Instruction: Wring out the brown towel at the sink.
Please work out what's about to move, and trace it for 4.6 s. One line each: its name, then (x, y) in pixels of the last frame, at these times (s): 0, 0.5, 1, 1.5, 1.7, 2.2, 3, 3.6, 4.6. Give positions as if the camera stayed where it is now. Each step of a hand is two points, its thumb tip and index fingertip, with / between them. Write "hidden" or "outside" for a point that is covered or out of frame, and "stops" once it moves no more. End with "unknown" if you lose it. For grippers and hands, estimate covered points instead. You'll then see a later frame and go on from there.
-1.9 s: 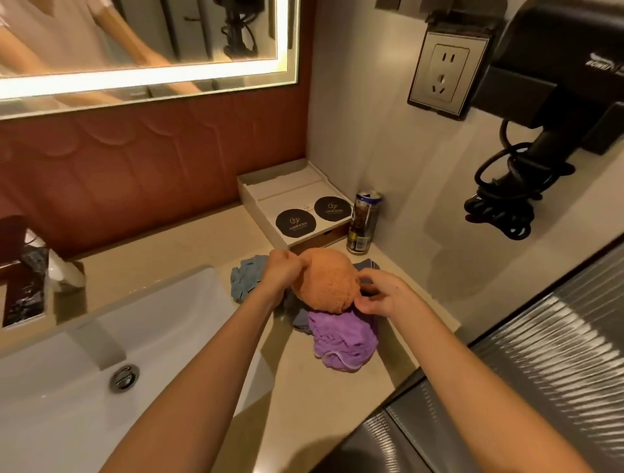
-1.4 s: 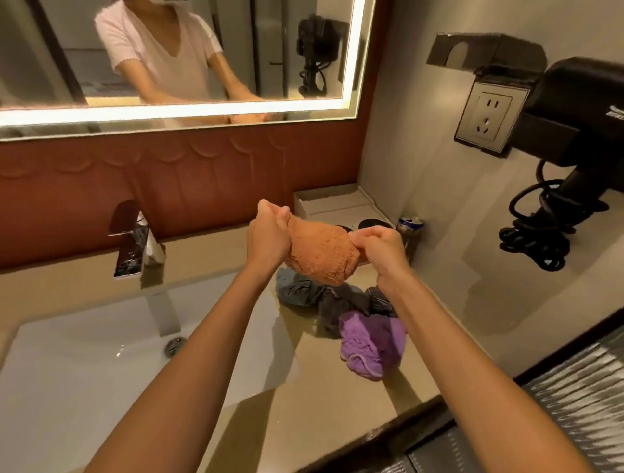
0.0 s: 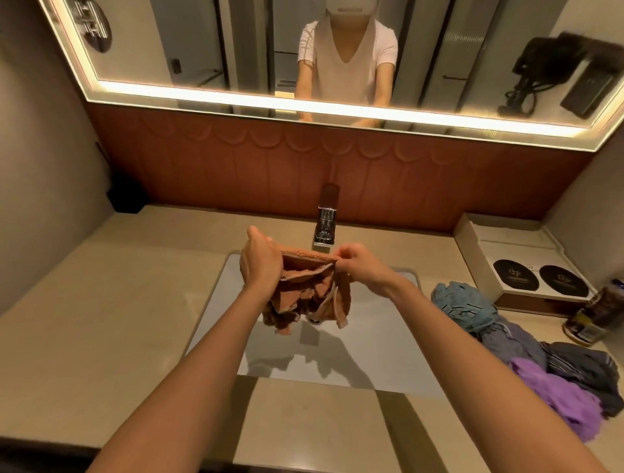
orange-brown towel: (307, 288) (339, 288) (336, 282) (323, 285) (327, 276) (332, 298) (327, 295) (339, 258) (346, 233)
left hand: (262, 235)/(263, 241) (329, 288)/(314, 255) (283, 232)/(285, 242) (277, 211)/(279, 216) (254, 221)/(252, 214) (296, 249)/(294, 254) (313, 309)/(293, 256) (305, 261)/(294, 251) (330, 259)/(310, 247)
right hand: (330, 265)/(328, 267) (354, 238)/(332, 229) (369, 281)/(362, 262) (385, 275)/(383, 272) (397, 259)/(388, 242) (388, 248)/(390, 244) (333, 245)/(330, 237) (393, 231)/(389, 228) (383, 210)/(376, 203)

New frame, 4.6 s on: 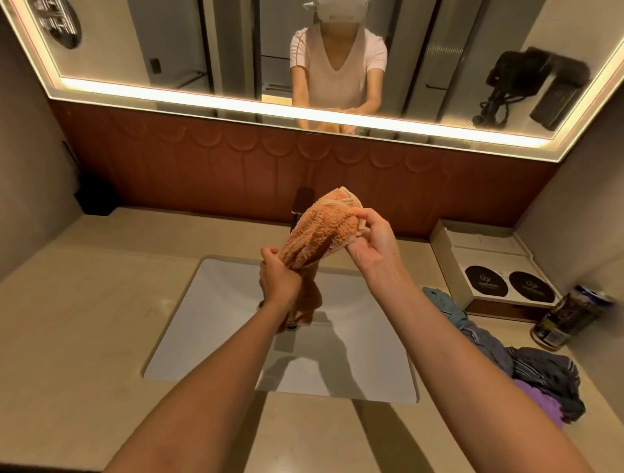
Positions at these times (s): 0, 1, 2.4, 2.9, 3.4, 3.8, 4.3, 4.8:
orange-brown towel: (314, 239) (303, 289) (307, 291) (316, 290) (323, 279) (320, 280) (310, 275) (309, 272)
left hand: (298, 264)/(279, 253) (283, 260)/(300, 246) (311, 302)/(317, 293) (313, 302)/(303, 275) (304, 285)/(314, 237) (311, 286)/(307, 256) (301, 292)/(308, 270) (300, 296)/(306, 292)
right hand: (347, 217)/(339, 210) (335, 290)/(285, 301) (309, 249)/(322, 276) (335, 254)/(336, 279) (333, 280)/(324, 282) (341, 262)/(332, 277) (323, 236)/(328, 264) (315, 234)/(323, 252)

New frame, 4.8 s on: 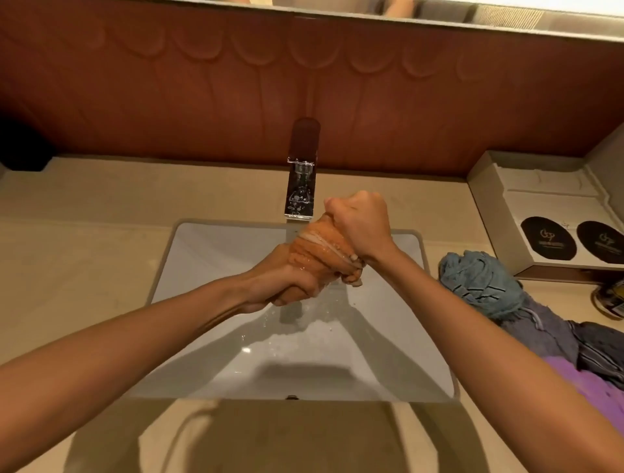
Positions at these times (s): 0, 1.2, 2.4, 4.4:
orange-brown towel: (321, 256) (342, 263) (336, 282) (350, 263)
left hand: (310, 294)/(318, 280) (297, 290)/(318, 237) (327, 323)/(330, 298) (305, 248)/(322, 236)
right hand: (327, 197)/(341, 229) (390, 211)/(329, 236) (332, 213)/(328, 242) (351, 250)/(339, 253)

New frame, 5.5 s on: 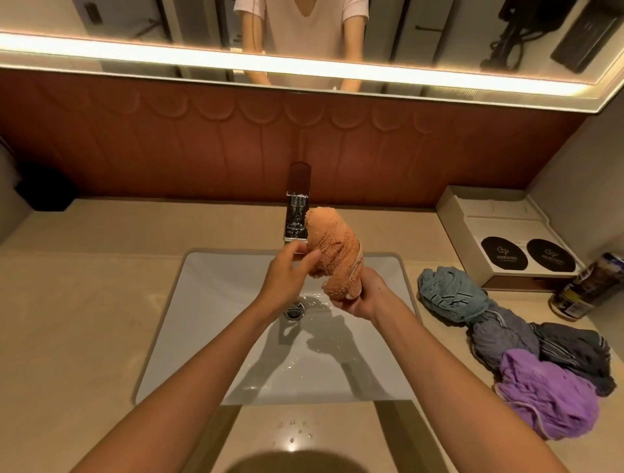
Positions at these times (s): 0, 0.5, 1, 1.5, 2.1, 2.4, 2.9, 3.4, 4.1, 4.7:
orange-brown towel: (334, 251) (330, 249) (326, 251) (346, 256) (300, 235) (305, 245) (296, 254) (285, 227) (314, 205) (351, 298)
left hand: (321, 251)/(318, 252) (303, 206)/(306, 223) (283, 185)/(277, 210) (329, 199)/(320, 204) (273, 150)/(291, 157) (238, 158)/(251, 158) (294, 285)/(288, 191) (249, 171)/(274, 176) (313, 257)/(292, 190) (313, 167)/(315, 171)
right hand: (347, 266)/(331, 271) (338, 217)/(328, 217) (351, 236)/(345, 216) (365, 203)/(343, 204) (307, 261)/(309, 238) (307, 216)/(299, 214) (313, 212)/(297, 213) (323, 186)/(323, 188) (371, 99)/(351, 91) (441, 250)/(437, 271)

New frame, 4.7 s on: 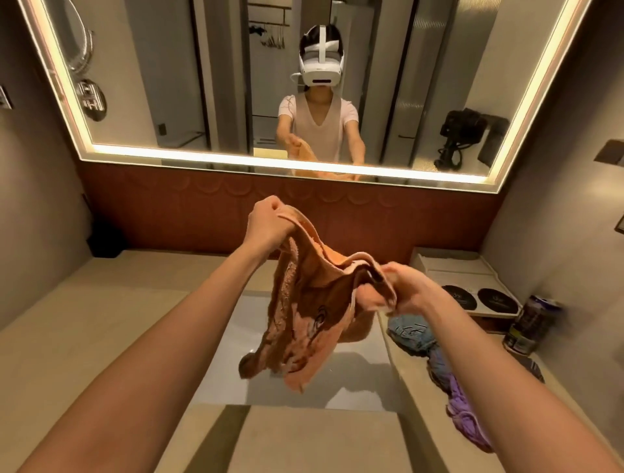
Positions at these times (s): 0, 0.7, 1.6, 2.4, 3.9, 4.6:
orange-brown towel: (312, 297) (287, 287) (289, 292) (295, 299) (318, 271) (301, 269)
left hand: (290, 216)/(289, 217) (268, 257)/(261, 249) (256, 248)/(252, 259) (257, 230)/(255, 244) (300, 244)/(302, 235) (306, 217)/(309, 206)
right hand: (373, 271)/(369, 283) (297, 211)/(286, 224) (354, 248)/(347, 245) (381, 236)/(373, 244) (337, 224)/(328, 213) (329, 236)/(323, 223)

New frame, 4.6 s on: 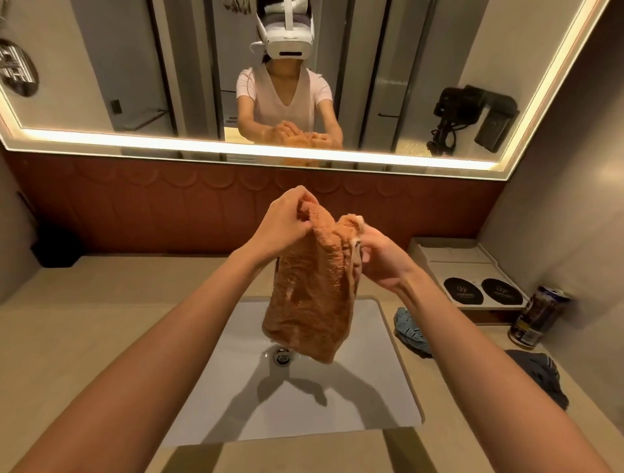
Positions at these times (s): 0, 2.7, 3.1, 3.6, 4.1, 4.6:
orange-brown towel: (312, 283) (328, 303) (328, 306) (309, 304) (315, 320) (328, 325)
left hand: (314, 219)/(317, 205) (292, 282)/(319, 257) (290, 287)/(291, 287) (300, 324)/(300, 293) (321, 326)/(319, 335) (299, 309)/(296, 282)
right hand: (344, 241)/(338, 228) (335, 309)/(323, 320) (337, 275)/(316, 317) (320, 274)/(329, 292) (319, 296)/(319, 296) (341, 326)/(335, 328)

